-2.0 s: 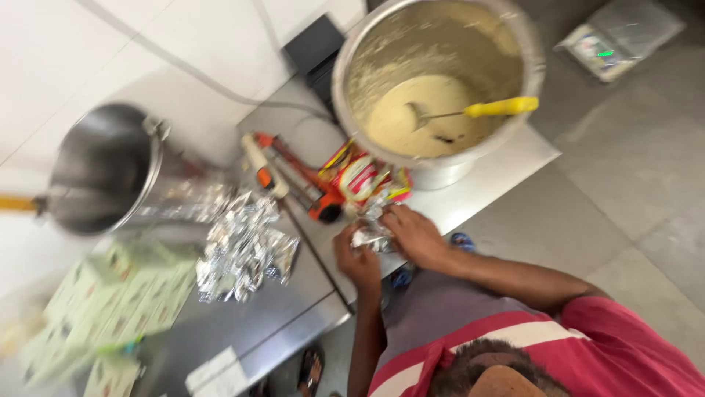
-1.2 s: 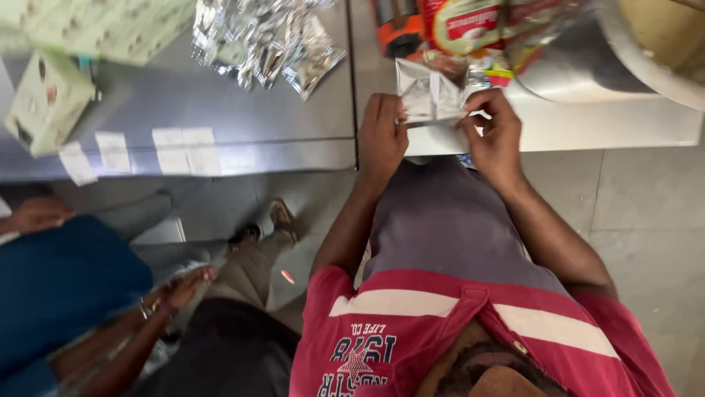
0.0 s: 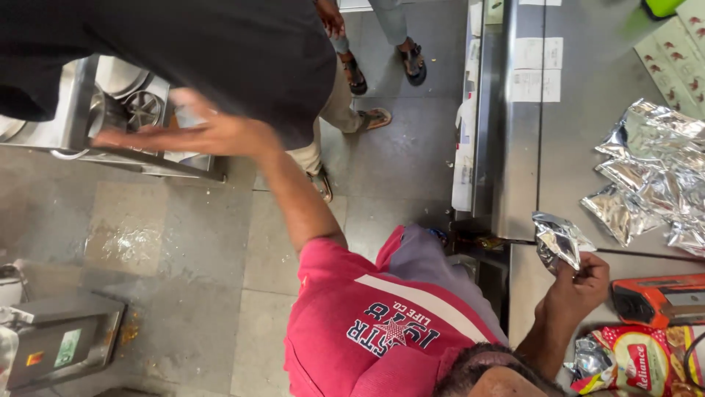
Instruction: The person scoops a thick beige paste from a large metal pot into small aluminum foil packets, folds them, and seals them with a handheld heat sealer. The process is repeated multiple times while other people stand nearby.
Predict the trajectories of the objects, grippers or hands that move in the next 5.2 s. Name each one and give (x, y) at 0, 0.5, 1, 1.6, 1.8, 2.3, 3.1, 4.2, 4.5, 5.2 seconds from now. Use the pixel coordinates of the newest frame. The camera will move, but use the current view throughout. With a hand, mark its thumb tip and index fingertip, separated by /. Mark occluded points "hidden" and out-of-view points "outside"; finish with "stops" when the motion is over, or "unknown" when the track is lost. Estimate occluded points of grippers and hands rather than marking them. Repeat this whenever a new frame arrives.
silver foil pouch: (560, 240) (563, 250) (570, 253) (563, 245) (567, 237) (571, 225) (569, 215) (616, 234) (638, 235) (681, 248)
left hand: (163, 99)/(98, 139) (170, 138)/(117, 173) (207, 79)/(159, 92) (152, 208)/(89, 207) (186, 177)/(116, 186) (142, 176)/(96, 117) (558, 212)/(588, 195) (632, 213)/(618, 214) (621, 226)/(636, 221) (614, 235)/(629, 235)
right hand: (562, 260)/(579, 256) (571, 262)/(584, 261) (579, 264)/(591, 260) (573, 252)/(590, 251) (575, 243)/(593, 248) (578, 234)/(593, 239) (574, 219)/(588, 225) (620, 249)/(636, 245) (625, 257)/(665, 267) (639, 298)/(652, 273)

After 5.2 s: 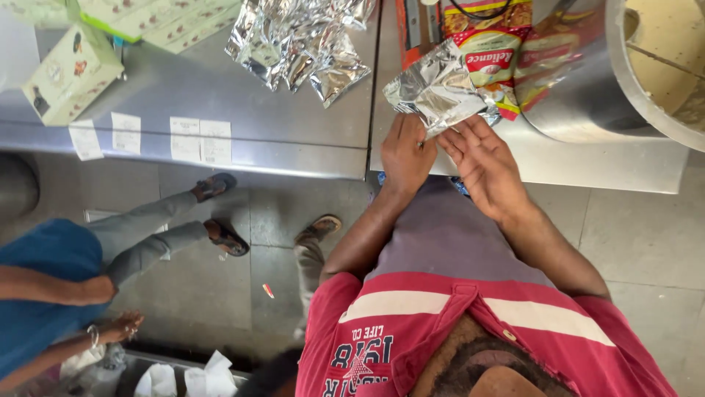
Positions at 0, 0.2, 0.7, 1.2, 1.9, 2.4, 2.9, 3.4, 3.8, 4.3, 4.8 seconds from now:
silver foil pouch: (436, 90) (459, 104) (493, 97) (493, 113) (485, 108) (502, 102) (517, 117) (522, 120) (574, 102) (557, 98) (593, 66)
yellow-handled ladle: (666, 61) (666, 61) (666, 61) (666, 61) (666, 61) (666, 61) (666, 61) (666, 61) (666, 61) outside outside
left hand: (423, 133)/(421, 127) (453, 148)/(451, 144) (496, 145)/(492, 126) (477, 155)/(481, 141) (454, 108)/(464, 104) (462, 108)/(478, 87) (470, 131)/(502, 98) (475, 128)/(510, 91) (509, 121)/(561, 71) (500, 123)/(539, 67) (524, 105)/(576, 31)
right hand: (475, 142)/(459, 116) (511, 109)/(474, 93) (528, 149)/(483, 109) (468, 161)/(451, 151) (456, 147)/(461, 129) (507, 145)/(522, 104) (544, 125)/(550, 100) (555, 121)/(557, 96) outside outside outside

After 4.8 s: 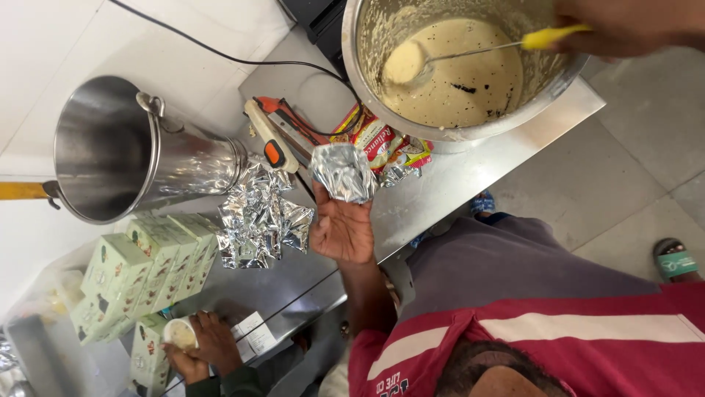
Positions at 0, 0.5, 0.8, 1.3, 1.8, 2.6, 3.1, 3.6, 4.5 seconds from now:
silver foil pouch: (343, 172) (407, 26) (427, 6) outside outside outside (376, 55) (329, 182) (366, 212)
yellow-handled ladle: (518, 43) (631, 43) (674, 23) (626, 36) (631, 29) (619, 40) (558, 42) (485, 76) hidden
left hand: (325, 222)/(317, 169) (373, 76)/(376, 18) (402, 42)/outside (391, 26)/outside (383, 27)/outside (373, 25)/outside (330, 96)/(344, 38) (305, 220)/(304, 171) (360, 234)/(351, 235)
right hand: (555, 54)/(572, 47) (659, 69)/(683, 57) outside (661, 67)/(698, 36) (666, 76)/outside (652, 92)/(689, 77) (603, 48)/(606, 31) (374, 193)/(359, 183) (383, 196)/(383, 193)

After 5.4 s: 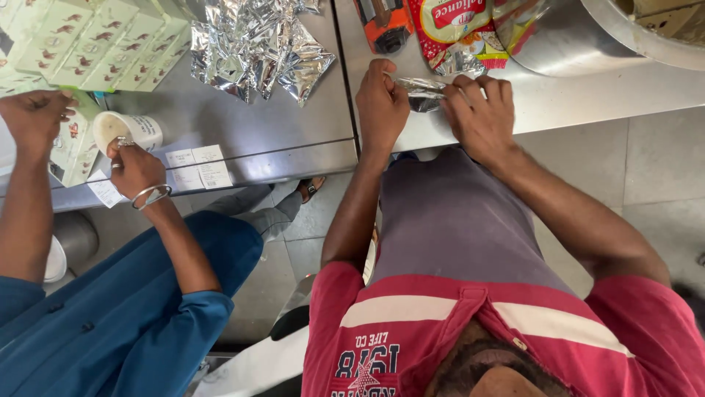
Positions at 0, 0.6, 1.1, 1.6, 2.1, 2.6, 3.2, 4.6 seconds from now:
silver foil pouch: (422, 93) (420, 102) (406, 109) (398, 112) (389, 114) (396, 116) (389, 118) (381, 121)
left hand: (396, 87)/(392, 71) (397, 83)/(399, 70) (371, 97)/(375, 85) (361, 108)/(363, 103) (361, 108)/(360, 106) (364, 112)/(365, 110) (358, 107)/(357, 105) (360, 102)/(353, 103)
right hand: (446, 104)/(447, 87) (440, 139)/(431, 131) (423, 155)/(417, 147) (430, 148)/(414, 135) (420, 143)/(398, 105) (533, 149)/(632, 104) (411, 159)/(408, 116) (384, 165)/(377, 118)

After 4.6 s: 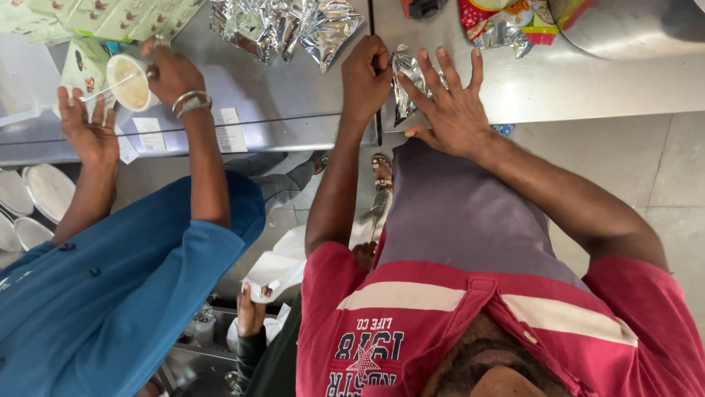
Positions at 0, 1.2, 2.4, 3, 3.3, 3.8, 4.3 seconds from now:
silver foil pouch: (407, 84) (418, 86) (410, 68) (417, 63) (417, 72) (428, 53) outside
left hand: (385, 60)/(378, 62) (387, 66)/(385, 64) (391, 38)/(382, 36) (396, 37)/(390, 33) (393, 47)/(395, 41) (394, 55)/(395, 45) outside
right hand: (405, 132)/(402, 80) (614, 133)/outside (425, 98)/(407, 83) (439, 106)/(426, 98) (460, 90)/(452, 87) (455, 53)/(467, 47) outside

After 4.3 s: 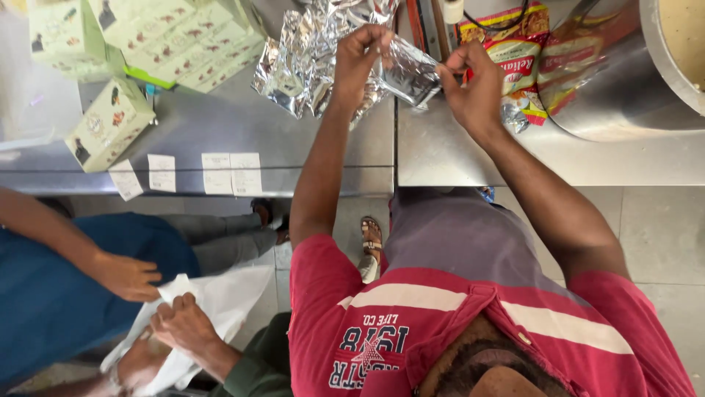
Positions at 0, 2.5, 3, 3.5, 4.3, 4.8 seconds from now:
silver foil pouch: (513, 115) (513, 115) (513, 115) (513, 115) (513, 115) (466, 104)
right hand: (440, 68)/(455, 64) (488, 117)/(493, 114) (458, 135)/(482, 115) (460, 121)/(484, 100) (483, 127)/(483, 108) (463, 119)/(476, 122)

